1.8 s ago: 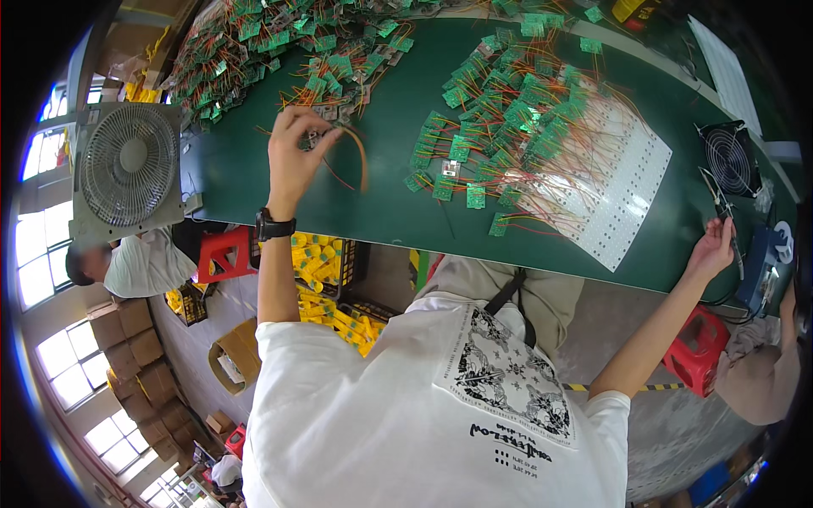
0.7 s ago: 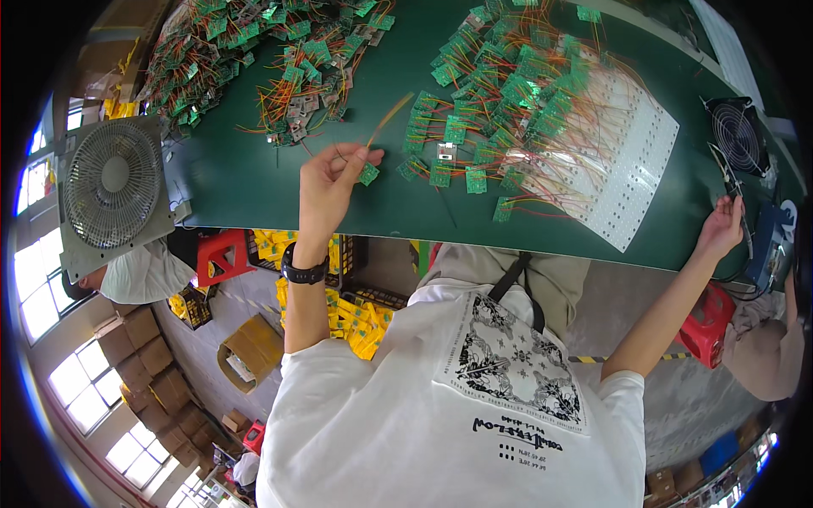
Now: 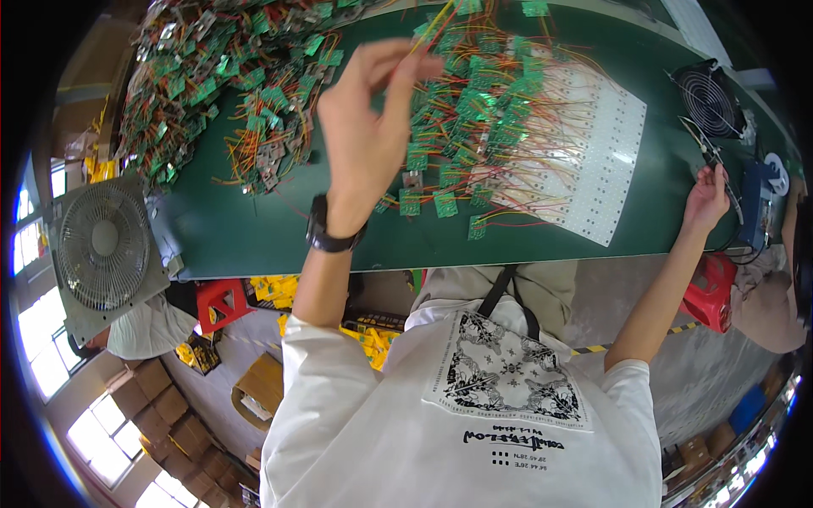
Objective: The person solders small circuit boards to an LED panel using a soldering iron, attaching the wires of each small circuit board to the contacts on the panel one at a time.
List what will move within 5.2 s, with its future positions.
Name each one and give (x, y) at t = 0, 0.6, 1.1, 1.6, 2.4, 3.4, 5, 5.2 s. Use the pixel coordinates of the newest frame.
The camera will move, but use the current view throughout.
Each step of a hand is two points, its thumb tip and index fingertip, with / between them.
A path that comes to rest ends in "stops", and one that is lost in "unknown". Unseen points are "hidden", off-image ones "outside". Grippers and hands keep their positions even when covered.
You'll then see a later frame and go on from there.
soldering iron with solder feed tube: (711, 156) (714, 166) (711, 167) (686, 142) (679, 138) (689, 138) hidden (678, 137)
left hand: (413, 62)/(416, 53) (660, 53)/(660, 58) (617, 98)/(618, 95) (615, 93)/(616, 88) (613, 92)/(615, 88) (605, 105)/(613, 100) (599, 102)/(608, 99) (598, 102)/(608, 99)
right hand: (719, 171)/(718, 164) (721, 175)/(720, 167) (716, 171)/(714, 165) (690, 143)/(687, 132) (682, 139)/(682, 128) (692, 136)/(688, 129) unknown

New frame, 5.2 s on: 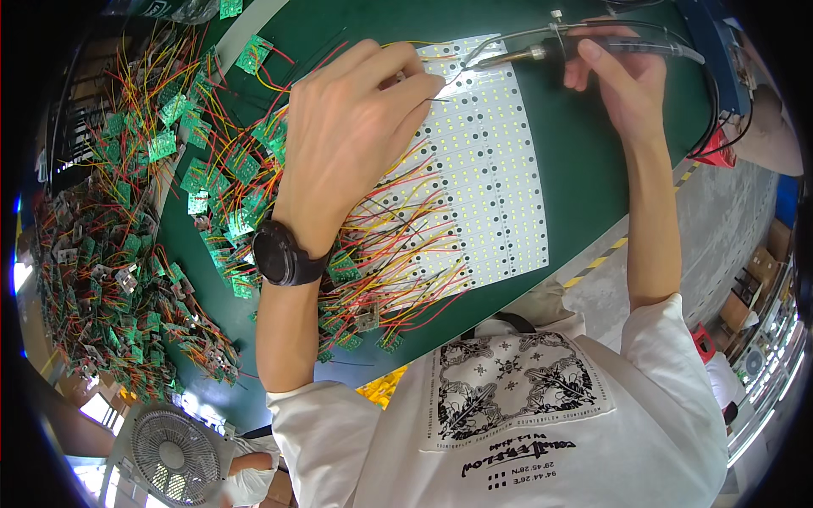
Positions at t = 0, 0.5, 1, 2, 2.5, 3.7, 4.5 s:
soldering iron with solder feed tube: (577, 46) (576, 47) (589, 37) (606, 58) (608, 47) (613, 63) (626, 78)
small green circuit board with wires: hidden hidden hidden (218, 360) (253, 368) (266, 298) (320, 114)
left hand: (420, 99)/(430, 84) (419, 96)/(429, 85) (423, 89)/(431, 79) (225, 350)/(231, 359) (253, 357)/(253, 353) (279, 258)/(275, 221) (440, 106)/(433, 100)
right hand: (584, 47)/(572, 29) (586, 46)/(574, 28) (602, 40)/(585, 23) (615, 61)/(604, 46) (618, 53)/(607, 41) (620, 65)/(609, 51) (635, 83)/(626, 68)

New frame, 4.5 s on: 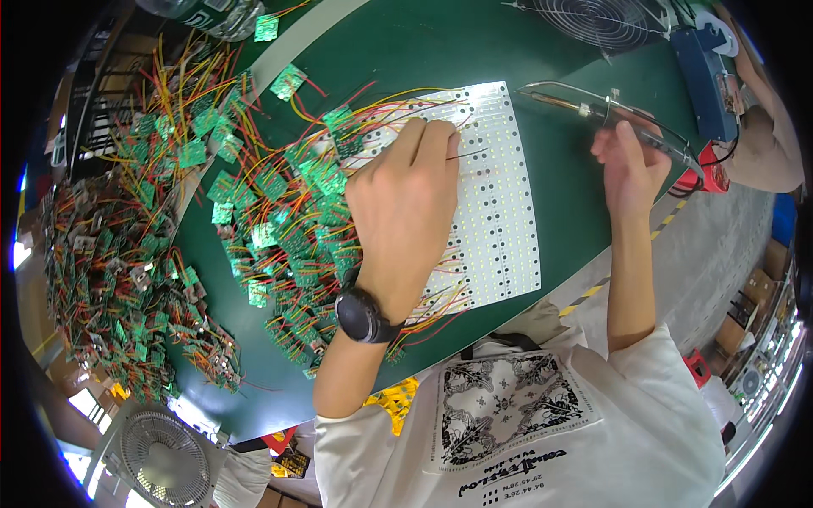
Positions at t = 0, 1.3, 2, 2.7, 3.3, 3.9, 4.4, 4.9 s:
soldering iron with solder feed tube: (615, 118) (575, 116) (574, 114) (585, 97) (582, 113) (577, 121) stops
right hand: (622, 123)/(615, 109) (583, 117)/(578, 98) (584, 117)/(577, 95) (594, 98)/(579, 85) (589, 113)/(580, 97) (588, 121)/(581, 102) (581, 123)/(577, 105) (589, 120)/(581, 100)

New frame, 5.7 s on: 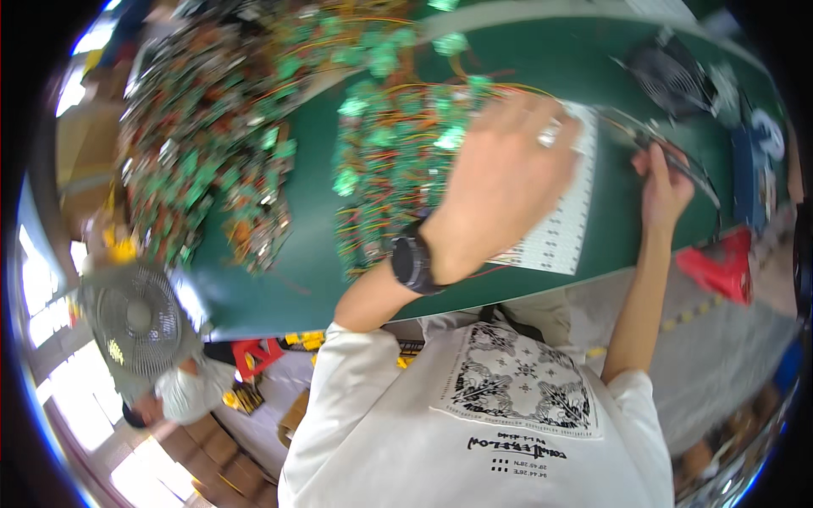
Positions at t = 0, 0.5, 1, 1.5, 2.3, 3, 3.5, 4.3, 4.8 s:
soldering iron with solder feed tube: (653, 144) (655, 181) (651, 178) (654, 174) (653, 176) (654, 185) (659, 193) (641, 164) (638, 160)
small green circuit board with wires: hidden hidden (264, 201) (320, 261) (326, 271) (388, 231) hidden hidden hidden
left hand: (567, 155)/(569, 129) (328, 216)/(319, 214) (275, 196)/(265, 191) (309, 266)/(303, 259) (314, 262)/(314, 260) (373, 188)/(375, 167) (539, 138)/(535, 133) stops
right hand: (654, 149)/(655, 138) (661, 188)/(660, 174) (659, 185)/(657, 175) (662, 183)/(658, 173) (661, 184)/(658, 173) (657, 189)/(659, 178) (660, 194)/(660, 182) (646, 165)/(647, 152) (643, 163)/(642, 150)

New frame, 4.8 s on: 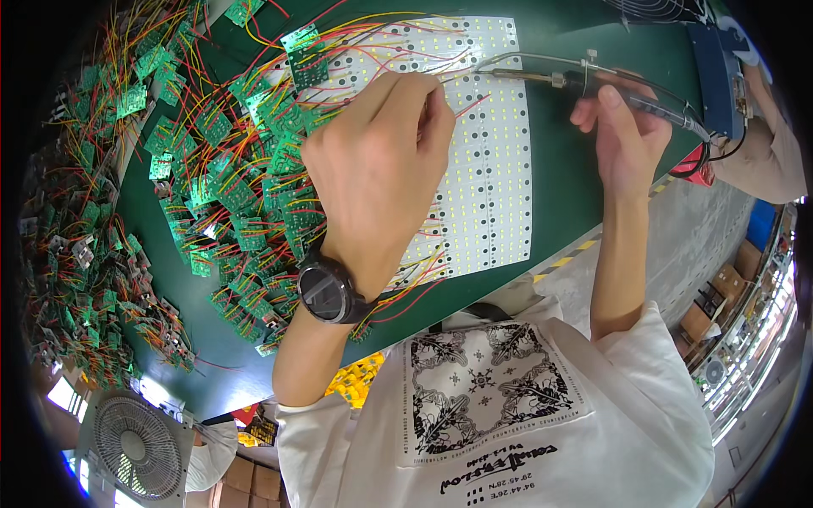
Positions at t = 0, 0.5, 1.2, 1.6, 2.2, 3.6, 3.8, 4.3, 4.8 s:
soldering iron with solder feed tube: (597, 86) (596, 86) (611, 85) (603, 88) (594, 93) (602, 84) (603, 78) (612, 72) (600, 88)
left hand: (433, 98)/(427, 92) (431, 98)/(426, 94) (498, 128)/(485, 124) (460, 108)/(446, 106) (449, 101)/(437, 102) (453, 95)/(442, 94) (451, 99)/(433, 90) (235, 307)/(210, 304) (186, 346)/(184, 358)
right hand: (607, 91)/(599, 71) (605, 92)/(598, 69) (616, 85)/(603, 67) (609, 89)/(601, 71) (604, 95)/(597, 76) (610, 90)/(601, 70) (605, 84)/(598, 65) (617, 81)/(616, 67) (614, 95)/(604, 80)

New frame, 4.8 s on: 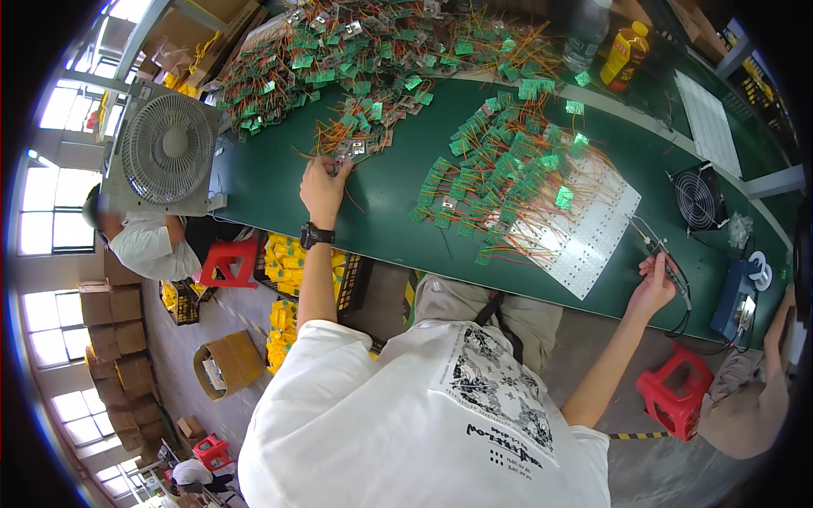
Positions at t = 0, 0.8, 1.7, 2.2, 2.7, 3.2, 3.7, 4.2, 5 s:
small green circuit board with wires: (333, 166) (331, 164) (335, 171) (335, 171) (335, 171) (339, 192) (338, 171) (344, 147) (365, 223)
small green circuit board with wires: hidden hidden (294, 96) (315, 96) (339, 137) (364, 153) stops
left hand: (345, 162)/(329, 165) (320, 165)/(329, 156) (309, 103)/(305, 88) (319, 101)/(311, 86) (354, 140)/(347, 123) (351, 191)/(340, 187) (332, 168)/(335, 160) (353, 130)/(351, 121) (376, 217)/(365, 219)

